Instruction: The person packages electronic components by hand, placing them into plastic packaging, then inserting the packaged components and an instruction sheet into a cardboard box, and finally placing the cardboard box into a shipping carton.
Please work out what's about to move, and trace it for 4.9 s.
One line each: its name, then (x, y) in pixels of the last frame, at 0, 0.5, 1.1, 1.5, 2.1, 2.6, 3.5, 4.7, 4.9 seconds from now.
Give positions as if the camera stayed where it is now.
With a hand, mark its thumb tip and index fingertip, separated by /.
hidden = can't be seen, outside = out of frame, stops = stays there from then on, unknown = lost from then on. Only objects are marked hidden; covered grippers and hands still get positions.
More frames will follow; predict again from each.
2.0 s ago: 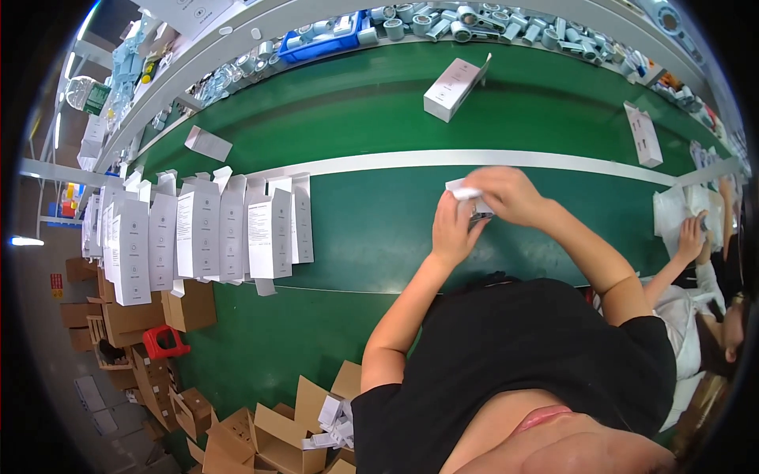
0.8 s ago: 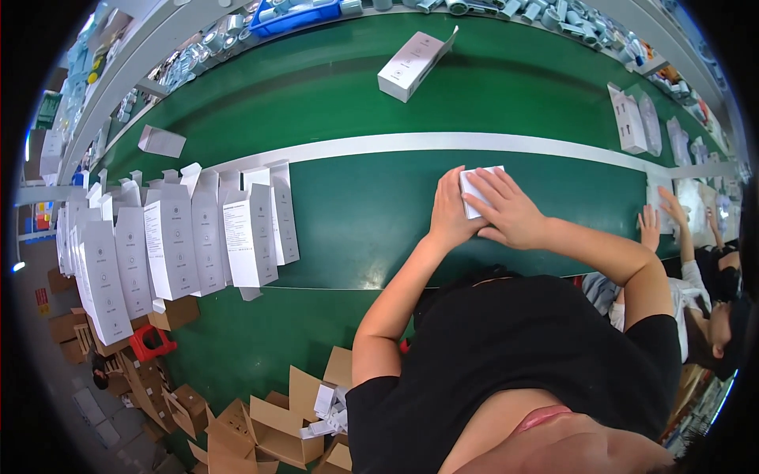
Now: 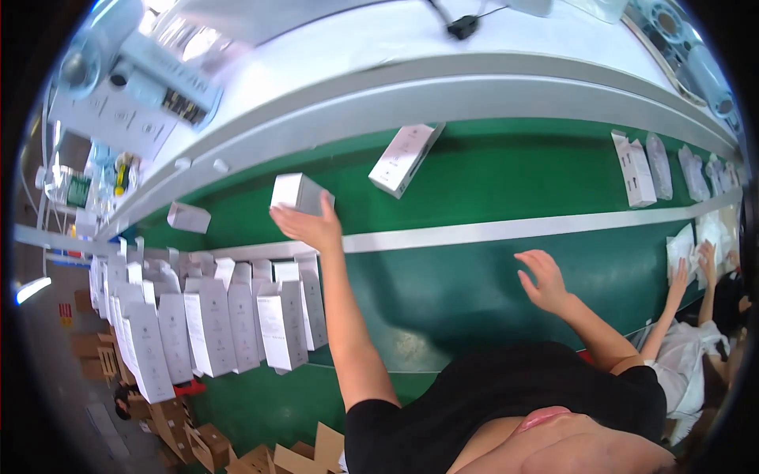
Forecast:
white product box: (301, 197) (201, 235) stops
white product box: (403, 159) (396, 167) (432, 310) (259, 326) (262, 339) stops
white product box: (634, 171) (634, 171) (634, 171) (634, 171) (574, 164) (583, 285) (563, 248) (526, 310) (508, 333)
bubble-wrapped handheld fan: (659, 166) (659, 166) (659, 166) (659, 166) (659, 166) (659, 166) (659, 166) (548, 266) (532, 292)
left hand: (325, 192)/(279, 205) (399, 194)/(374, 166) (444, 357)/(381, 320) (278, 332)/(242, 325) (503, 234)/(485, 211) (507, 242)/(481, 206) (541, 247)/(527, 209) (499, 271)/(488, 242) (505, 293)/(491, 257)
right hand: (521, 273)/(515, 256) (519, 286)/(515, 266) (462, 343)/(439, 308) (526, 266)/(521, 247) (555, 200)/(578, 179) (558, 273)/(542, 263) (531, 248)/(520, 236) (559, 263)/(544, 260) (548, 280)/(541, 278)

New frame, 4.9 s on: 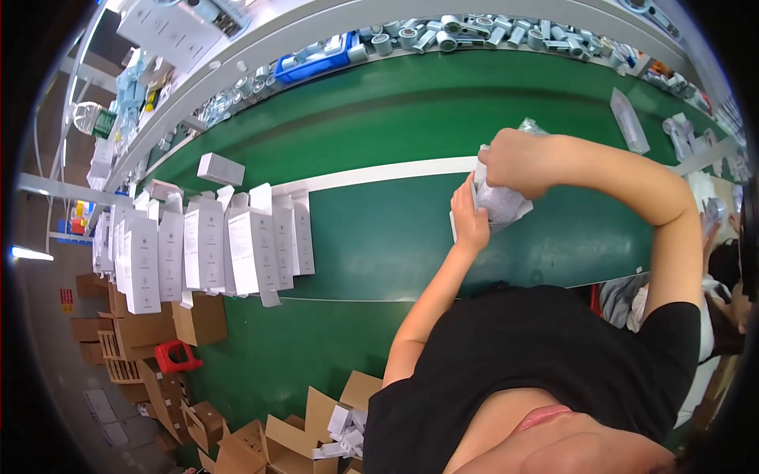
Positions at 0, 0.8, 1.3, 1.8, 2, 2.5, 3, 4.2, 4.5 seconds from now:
white product box: (477, 210) (456, 220) (468, 227) (489, 220) (485, 219) (478, 230) (472, 220) (488, 222) (486, 224)
bubble-wrapped handheld fan: (505, 190) (478, 211) (478, 229) (489, 228) hidden hidden hidden hidden hidden
left hand: (484, 205)/(471, 175) (469, 215)/(466, 188) (477, 230)/(471, 208) (488, 244)/(483, 211) (482, 240)/(484, 211) (485, 235)/(460, 194) (485, 241)/(470, 190) (488, 242)/(476, 203) (489, 244)/(476, 203)
right hand: (522, 182)/(515, 182) (488, 221)/(478, 215) (497, 233)/(498, 224) (501, 248)/(515, 220) (486, 252)/(490, 232) (485, 245)/(478, 227) (477, 238)/(465, 209) (499, 238)/(479, 217) (501, 237)/(480, 219)

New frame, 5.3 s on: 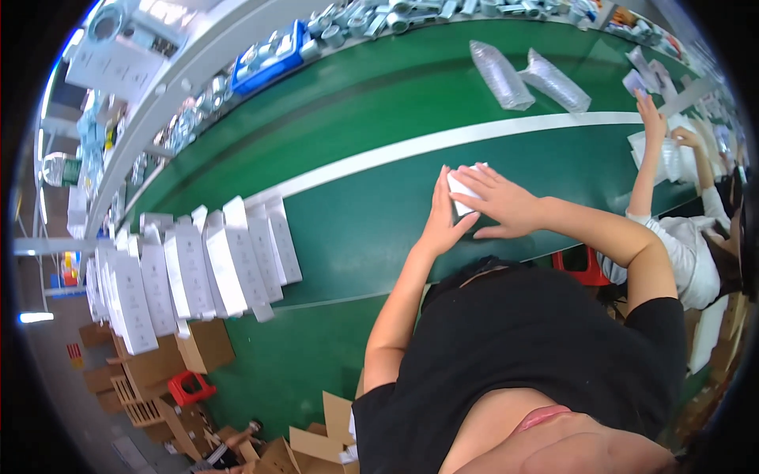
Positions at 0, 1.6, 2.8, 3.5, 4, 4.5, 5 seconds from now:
white product box: (236, 269) (233, 276) (395, 228) (322, 216) (387, 206) (404, 220) (396, 240)
white product box: (466, 191) (262, 154) stops
bubble-wrapped handheld fan: (500, 77) (500, 77) (500, 77) (500, 77) (476, 189) (478, 197) (454, 210)
bubble-wrapped handheld fan: (555, 82) (514, 115) (522, 201) stops
left hand: (475, 216)/(449, 172) (249, 226)/(216, 226) (378, 217)/(383, 186) (442, 233)/(397, 237) (369, 187)/(371, 173) (367, 223)/(369, 201) (439, 237)/(413, 199)
right hand: (479, 221)/(457, 186) (520, 128)/(518, 122) (436, 236)/(421, 208) (390, 236)/(382, 235) (487, 194)/(495, 176) (490, 208)/(476, 185) (495, 221)/(480, 191)

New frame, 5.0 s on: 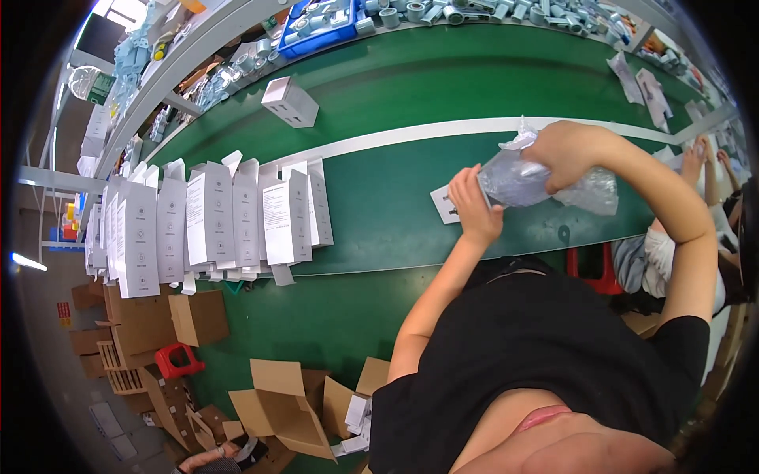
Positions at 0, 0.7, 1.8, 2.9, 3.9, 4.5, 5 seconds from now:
white product box: (457, 199) (471, 191) (486, 160) (477, 194) (477, 180) (475, 180) (462, 188)
bubble-wrapped handheld fan: (517, 175) (498, 185) (475, 165) (478, 183) (475, 177) hidden hidden
left hand: (500, 201)/(473, 166) (482, 208)/(459, 172) (465, 200)/(466, 190) (469, 193)/(467, 186) (484, 201)/(472, 179) (485, 207)/(480, 176) (481, 203)/(449, 160)
right hand: (555, 189)/(540, 163) (499, 158)/(499, 157) (473, 169)/(465, 155) (489, 170)/(481, 156) (494, 196)/(481, 183) (500, 180)/(494, 156) (480, 209)/(463, 183)

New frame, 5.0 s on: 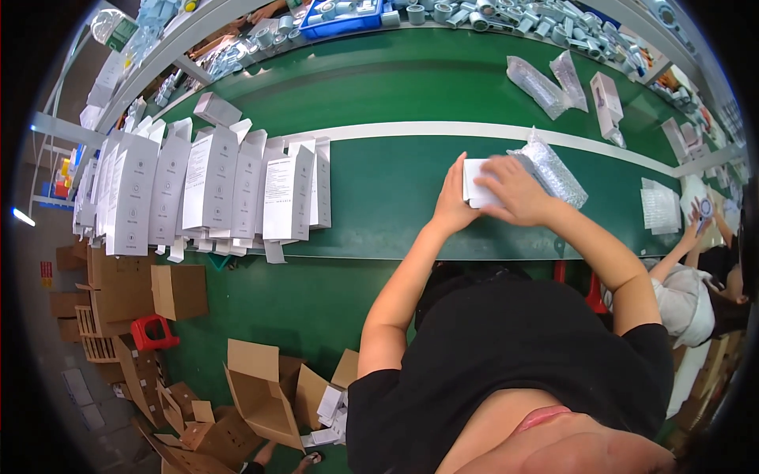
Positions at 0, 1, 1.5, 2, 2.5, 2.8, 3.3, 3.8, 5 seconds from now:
white product box: (479, 182) (444, 88) (348, 92) stops
white product box: (606, 104) (606, 104) (606, 104) (606, 104) (587, 85) (586, 69) (581, 102) (473, 132) (487, 159)
bubble-wrapped handheld fan: (537, 87) (537, 87) (500, 82) (590, 183) stops
bubble-wrapped handheld fan: (568, 81) (568, 81) (568, 81) (568, 81) (568, 81) (568, 81) (568, 81) (568, 81) (509, 133)
small plastic accessory bag: (617, 137) (617, 137) (617, 137) (617, 137) (617, 137) (617, 137) (617, 137) (540, 119) hidden
left hand: (486, 205)/(462, 158) (439, 209)/(415, 188) (451, 212)/(442, 199) (484, 188)/(482, 175) (509, 176)/(509, 161) (544, 157)/(539, 122) (540, 141)/(515, 93) (429, 137)/(422, 129) (454, 140)/(462, 142)
right hand: (487, 209)/(474, 181) (461, 87)/(449, 53) (496, 110)/(506, 89) (580, 203)/(587, 190) (572, 106)/(571, 81) (565, 91)/(565, 78) (554, 129)/(535, 134) (532, 114)/(535, 109) (509, 123)/(498, 119)

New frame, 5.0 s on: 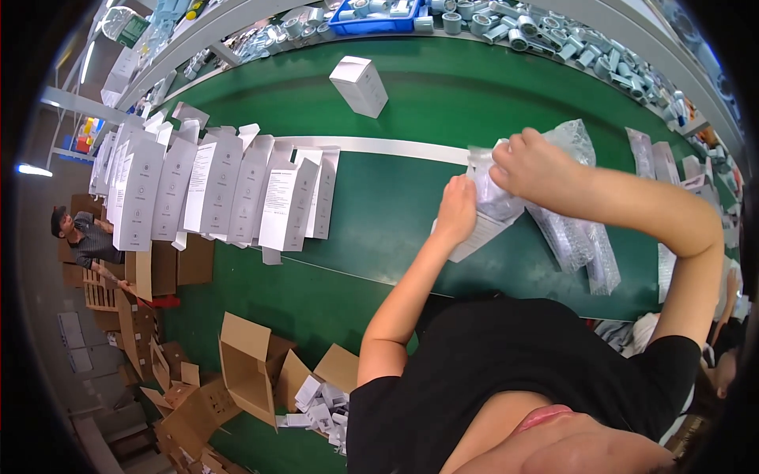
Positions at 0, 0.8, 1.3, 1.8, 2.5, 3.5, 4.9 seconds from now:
white product box: (477, 219) (477, 210) (482, 220) (497, 224) (504, 216) (487, 208) (428, 114)
bubble-wrapped handheld fan: (522, 175) (498, 204) (482, 221) (477, 220) (477, 213) hidden hidden
left hand: (458, 178)/(469, 178) (463, 211)/(463, 187) (471, 230)/(448, 202) (475, 229)/(461, 202) (469, 219)/(458, 200) (479, 227)/(479, 197) (437, 129)/(391, 112)
right hand: (518, 174)/(506, 168) (484, 223)/(473, 218) (498, 233)/(489, 223) (503, 225)/(498, 210) (504, 203)/(506, 186) (500, 207)/(493, 177) (570, 137)/(586, 124)

